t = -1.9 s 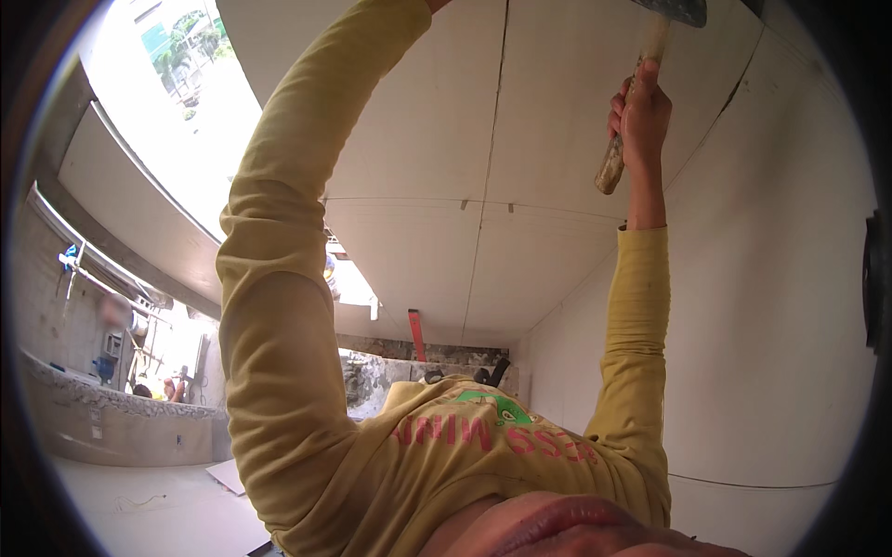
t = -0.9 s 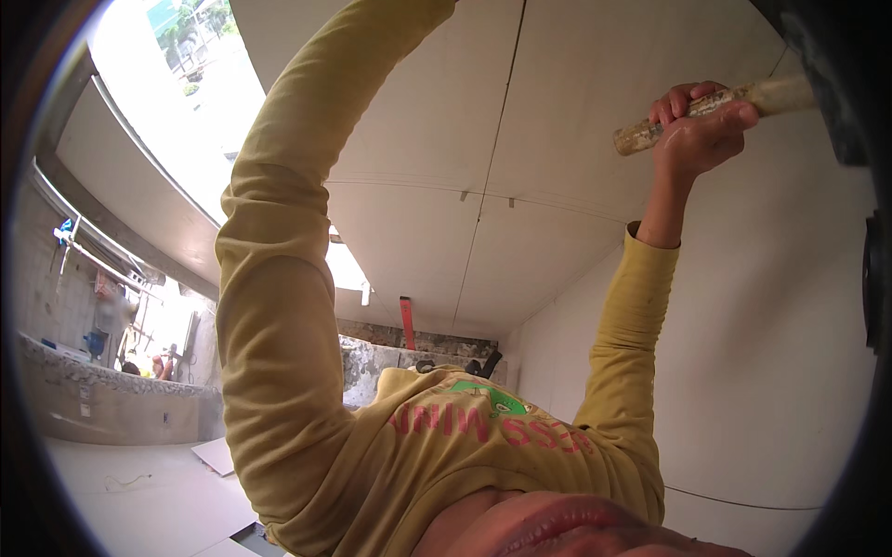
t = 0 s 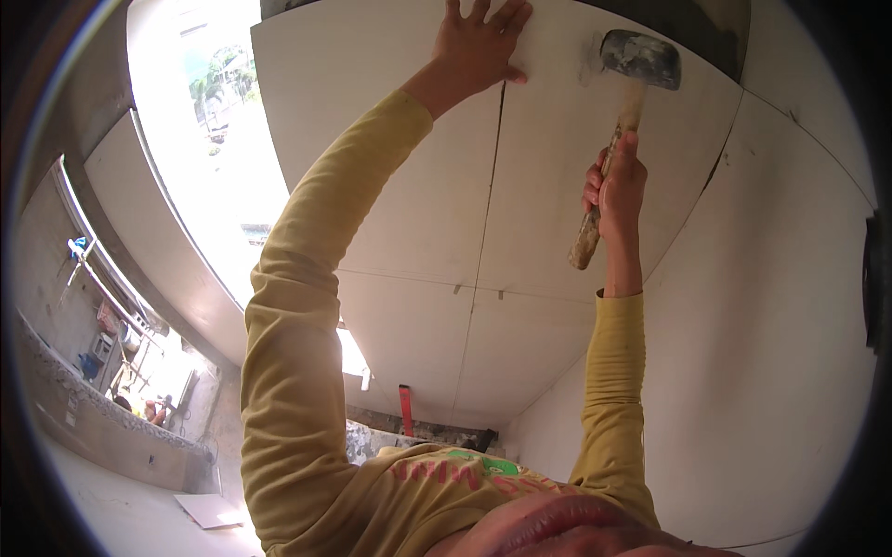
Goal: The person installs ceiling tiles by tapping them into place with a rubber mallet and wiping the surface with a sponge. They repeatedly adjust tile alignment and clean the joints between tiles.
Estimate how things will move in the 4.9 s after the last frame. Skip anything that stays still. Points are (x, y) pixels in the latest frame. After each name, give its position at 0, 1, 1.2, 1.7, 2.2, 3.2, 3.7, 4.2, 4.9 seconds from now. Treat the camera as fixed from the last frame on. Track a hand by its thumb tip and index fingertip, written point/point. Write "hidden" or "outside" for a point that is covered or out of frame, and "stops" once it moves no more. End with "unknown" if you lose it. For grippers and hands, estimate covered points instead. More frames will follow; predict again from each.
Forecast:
rubber mallet with wooden handle: (630, 111) (669, 129) (660, 172) (652, 205) (715, 221) (625, 165) (613, 191) (639, 176) (725, 167)
left hand: (523, 89)/(529, 15) (528, 66)/outside (525, 101)/(521, 37) (528, 96)/(521, 30) (541, 94)/(536, 16) (534, 96)/(529, 16) (524, 105)/(527, 20) (530, 102)/(531, 16) (530, 99)/(529, 9)
right hand: (644, 143)/(609, 174) (670, 150)/(631, 187) (663, 192)/(626, 227) (649, 226)/(613, 253) (668, 194)/(628, 182) (625, 180)/(595, 213) (618, 215)/(584, 237) (637, 189)/(606, 219) (667, 142)/(630, 156)

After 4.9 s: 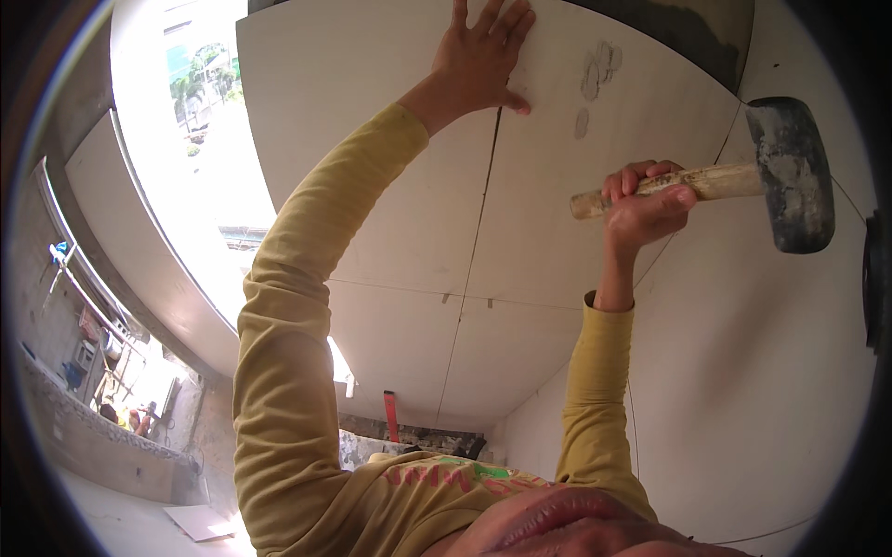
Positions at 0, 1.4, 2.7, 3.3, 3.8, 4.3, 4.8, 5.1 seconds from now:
rubber mallet with wooden handle: (725, 182) (655, 203) (587, 471) (557, 476) (547, 463) (549, 440) (543, 457) (545, 449)
left hand: (526, 106)/(530, 13) (523, 86)/(525, 16) (382, 374)/(395, 342) (381, 377)/(397, 351) (399, 371)/(412, 344) (471, 353)/(475, 320) (474, 334)/(463, 307) (468, 323)/(446, 299)
right hand: (669, 157)/(629, 167) (654, 223)/(619, 252) (564, 463)/(559, 475) (541, 472)/(533, 488) (531, 459)/(521, 473) (536, 438)/(536, 453) (537, 458)/(541, 465) (540, 451)/(544, 457)

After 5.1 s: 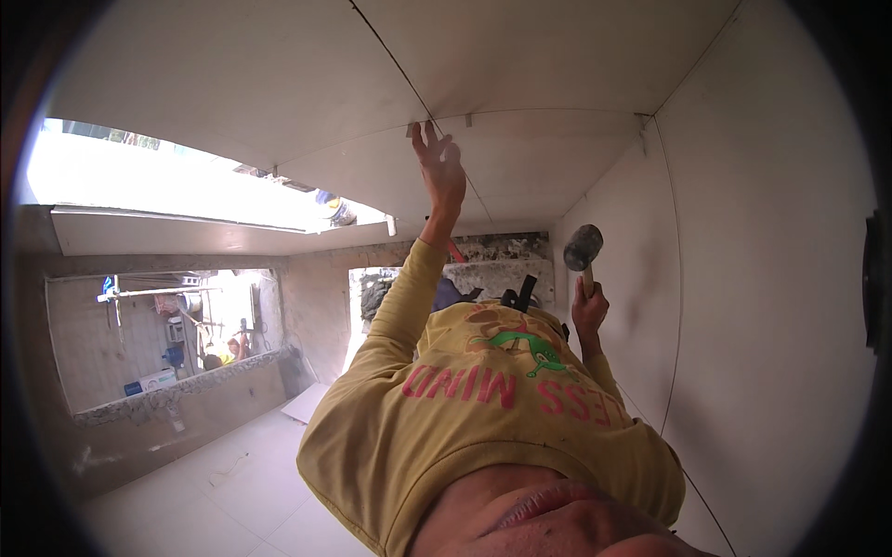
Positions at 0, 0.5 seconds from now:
left hand: (453, 145)/(420, 124) (472, 155)/(435, 134)

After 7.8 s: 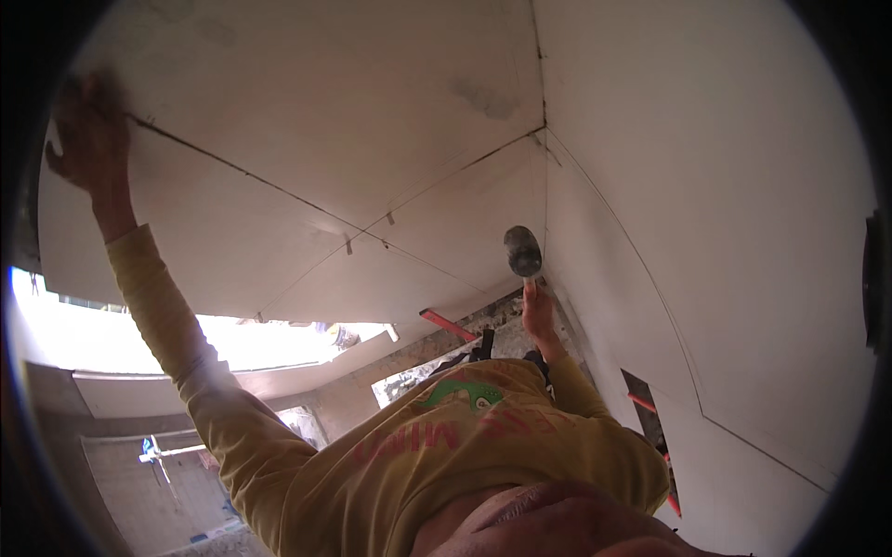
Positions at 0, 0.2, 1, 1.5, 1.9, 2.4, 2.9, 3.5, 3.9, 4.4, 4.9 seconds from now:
rubber mallet with wooden handle: (528, 278) (540, 287) (376, 15) outside (128, 37) hidden outside outside (132, 12) (159, 12) (176, 0)
right hand: (528, 286)/(527, 298) (539, 299)/(535, 309) (335, 104)/(381, 90) (180, 4)/outside (103, 71)/(188, 42) (125, 28)/(217, 35) (179, 8)/(255, 31) (161, 13)/(247, 24) (124, 50)/(220, 56) (139, 51)/(235, 31) (164, 16)/(237, 45)

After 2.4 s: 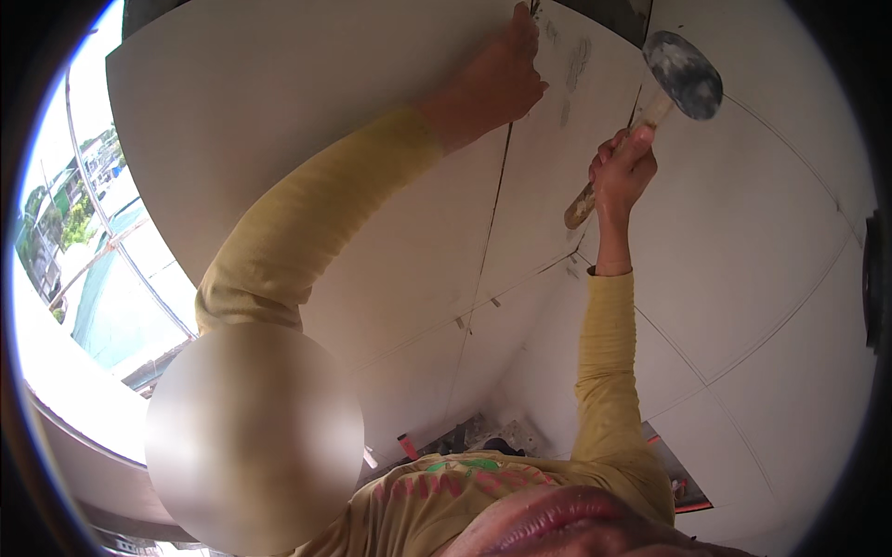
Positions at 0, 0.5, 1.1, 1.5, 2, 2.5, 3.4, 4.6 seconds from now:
rubber mallet with wooden handle: (655, 114) (590, 91) (595, 83) (633, 102) (593, 92) (602, 99) (666, 120) (548, 390)
left hand: (533, 91)/(518, 41) (523, 82)/(507, 40) (528, 78)/(513, 45) (531, 85)/(516, 53) (535, 85)/(517, 52) (540, 60)/(523, 29) (522, 50)/(513, 30) (496, 249)/(527, 217)
right hand: (643, 113)/(607, 139) (592, 101)/(574, 140) (602, 98)/(581, 136) (635, 116)/(600, 148) (608, 109)/(589, 137) (600, 101)/(582, 143) (661, 127)/(617, 142) (540, 399)/(545, 408)

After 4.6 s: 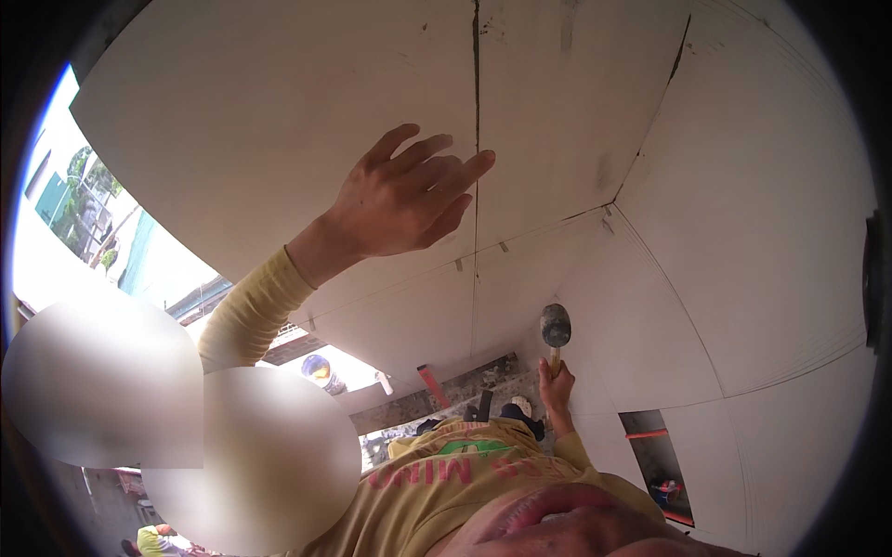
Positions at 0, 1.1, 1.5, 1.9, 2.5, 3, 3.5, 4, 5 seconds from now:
rubber mallet with wooden handle: (555, 351) (574, 402) (568, 409) (568, 405) (507, 392) (471, 421) (440, 419) hidden hidden
yellow sponge: (322, 372) (322, 372) (322, 372) (322, 372) (322, 372) (317, 371) (313, 370) (307, 368) (299, 366)
left hand: (458, 194)/(491, 159) (506, 365)/(500, 356) (564, 228)/(578, 222) (529, 345)/(517, 333) (447, 458)/(444, 460) (330, 369)/(322, 364) (331, 361)/(328, 361) (298, 370)/(313, 362) (295, 373)/(306, 363)
right hand: (543, 358)/(549, 369) (582, 418)/(585, 418) (572, 424)/(573, 427) (571, 418)/(578, 419) (522, 396)/(524, 391) (482, 422)/(481, 417) (444, 411)/(446, 407) (303, 368)/(307, 365) (305, 367)/(306, 367)

